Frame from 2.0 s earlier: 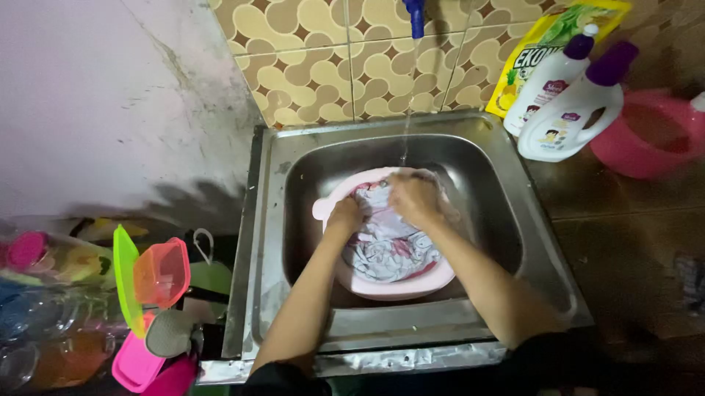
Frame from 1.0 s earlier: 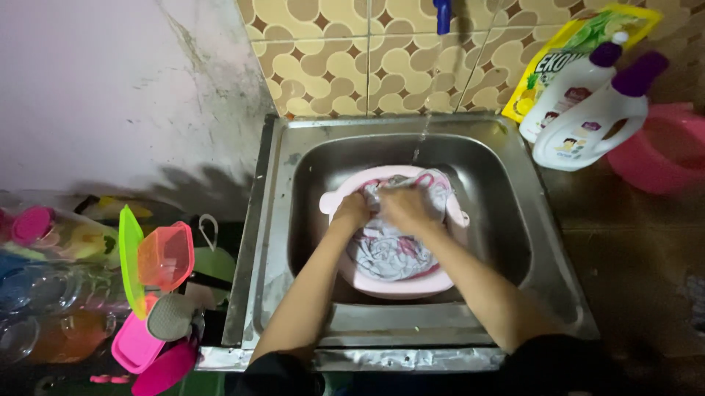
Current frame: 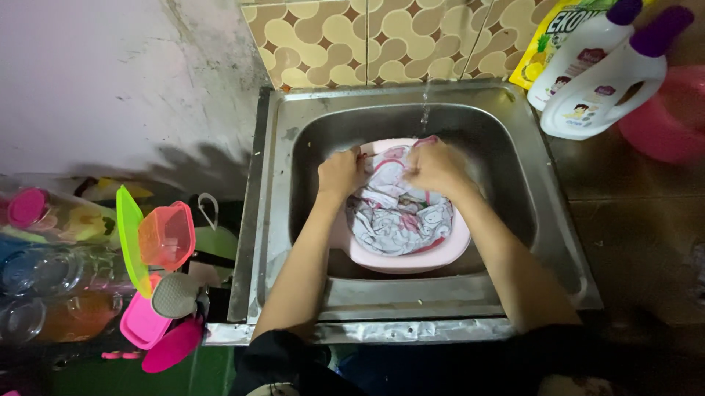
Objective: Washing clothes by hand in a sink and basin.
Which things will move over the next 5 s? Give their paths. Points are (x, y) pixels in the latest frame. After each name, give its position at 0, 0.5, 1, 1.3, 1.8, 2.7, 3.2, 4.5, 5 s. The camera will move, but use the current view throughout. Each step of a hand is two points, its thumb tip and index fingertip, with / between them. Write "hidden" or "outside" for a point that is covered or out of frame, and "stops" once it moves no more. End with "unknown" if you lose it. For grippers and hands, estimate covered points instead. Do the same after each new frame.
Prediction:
white patterned garment with pink trim: (400, 205) (398, 204) (408, 182) (403, 187) (402, 189) (412, 194) (402, 202) (398, 209) (400, 209)
left hand: (364, 160)/(356, 156) (368, 153)/(366, 144) (397, 158)/(401, 153) (373, 138)/(370, 159) (364, 140)/(353, 157) (398, 168)/(389, 163) (376, 138)/(360, 134) (364, 197)/(359, 191) (359, 194)/(356, 188)
right hand: (407, 186)/(415, 176) (410, 198)/(399, 188) (456, 127)/(439, 112) (434, 125)/(440, 131) (458, 126)/(467, 120) (476, 118)/(481, 113) (437, 188)/(419, 163) (405, 171)/(398, 160) (386, 192)/(377, 180)

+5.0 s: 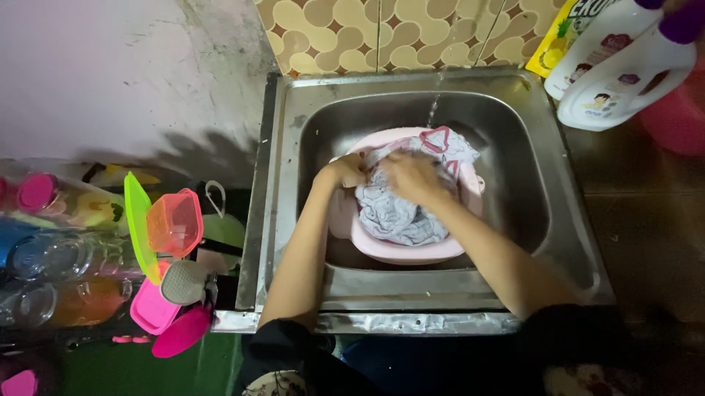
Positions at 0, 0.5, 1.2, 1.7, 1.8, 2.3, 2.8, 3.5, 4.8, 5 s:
left hand: (367, 182)/(364, 177) (367, 191)/(364, 183) (374, 181)/(373, 163) (379, 169)/(375, 166) (379, 169)/(376, 171) (385, 167)/(378, 172) (379, 168)/(375, 166) (386, 170)/(382, 170) (387, 169)/(376, 171) (399, 177)/(395, 138)
right hand: (394, 180)/(385, 168) (381, 185)/(380, 179) (423, 174)/(425, 169) (431, 168)/(435, 157) (434, 160)/(438, 147) (404, 167)/(401, 160) (382, 176)/(385, 173) (405, 173)/(407, 166) (425, 158)/(428, 156) (402, 158)/(406, 157)

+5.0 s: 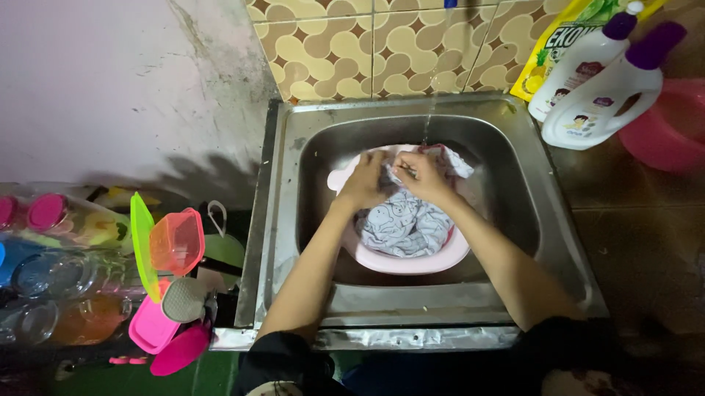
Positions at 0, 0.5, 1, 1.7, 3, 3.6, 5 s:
white patterned garment with pink trim: (405, 209) (395, 202) (406, 189) (399, 200) (404, 190) (408, 180) (405, 206)
left hand: (393, 191)/(388, 154) (352, 143)/(359, 149) (376, 174)/(386, 151) (394, 155)/(403, 157) (377, 141)/(384, 139) (370, 142)/(383, 142) (375, 180)/(370, 178)
right hand: (396, 173)/(399, 172) (407, 193)/(404, 186) (441, 134)/(429, 130) (422, 178)/(409, 168) (438, 162)/(426, 146) (460, 137)/(454, 129) (398, 184)/(393, 180)

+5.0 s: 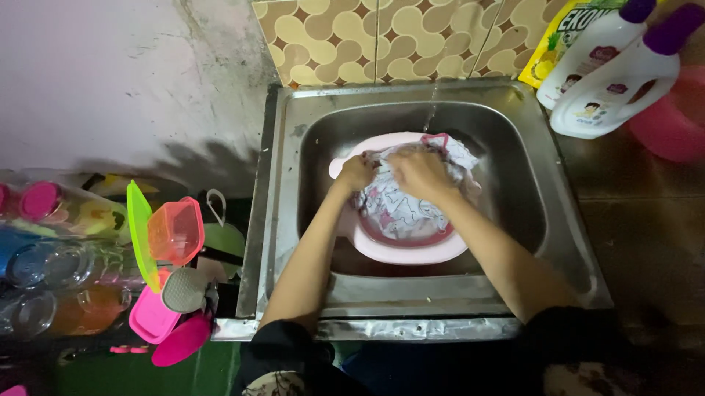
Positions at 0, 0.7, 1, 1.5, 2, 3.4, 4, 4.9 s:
white patterned garment with pink trim: (408, 196) (405, 191) (405, 190) (410, 190) (404, 186) (413, 179) (401, 178) (407, 174)
left hand: (377, 169)/(372, 166) (372, 170)/(367, 169) (380, 167)/(380, 165) (382, 171)/(379, 172) (384, 163)/(382, 158) (385, 129)/(388, 140) (351, 121)/(357, 135) (385, 131)/(368, 133)
right hand: (401, 173)/(396, 168) (410, 170)/(410, 162) (411, 156)/(417, 148) (430, 158)/(430, 148) (421, 157)/(432, 141) (438, 121)/(448, 125) (449, 183)/(445, 176) (444, 127)/(440, 122)

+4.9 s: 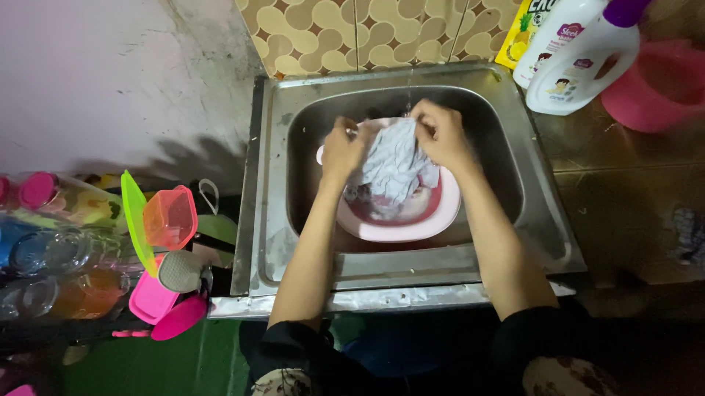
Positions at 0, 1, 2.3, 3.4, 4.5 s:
white patterned garment with pink trim: (391, 165) (394, 170) (402, 167) (396, 182) (394, 172)
left hand: (369, 124)/(353, 128) (386, 199)/(389, 176) (397, 162)/(403, 130) (384, 212)/(372, 206) (374, 131)/(377, 128)
right hand: (424, 119)/(420, 114) (411, 207)/(417, 189) (432, 122)/(425, 110) (397, 197)/(413, 192) (420, 123)/(418, 120)

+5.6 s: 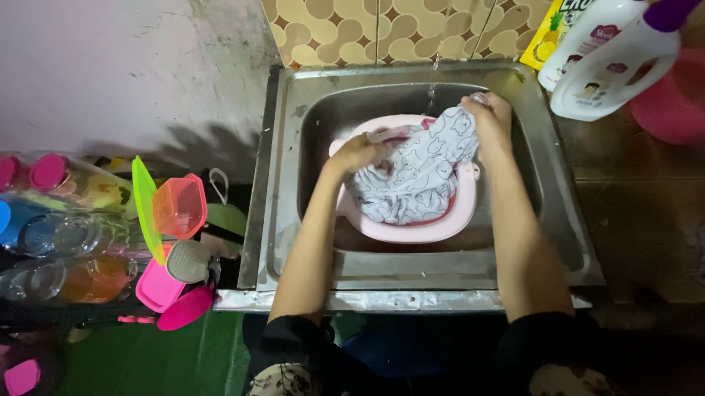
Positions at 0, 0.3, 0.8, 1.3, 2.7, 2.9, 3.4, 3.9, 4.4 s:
white patterned garment with pink trim: (416, 169) (410, 173) (406, 168) (407, 174) (402, 177) (404, 175) (407, 176) (410, 170) (413, 167)
left hand: (389, 150)/(382, 153) (369, 181)/(358, 168) (364, 120)/(373, 119) (367, 138)/(361, 143) (363, 197)/(365, 164) (362, 196)/(356, 176) (365, 198)/(370, 157) (363, 203)/(371, 157) (367, 208)/(377, 162)
right hand: (466, 100)/(470, 101) (455, 133)/(467, 123) (445, 117)/(450, 114) (456, 99)/(462, 97) (406, 165)/(400, 151) (414, 145)/(416, 133) (413, 152)/(407, 136) (396, 177)/(389, 164) (379, 200)/(376, 185)

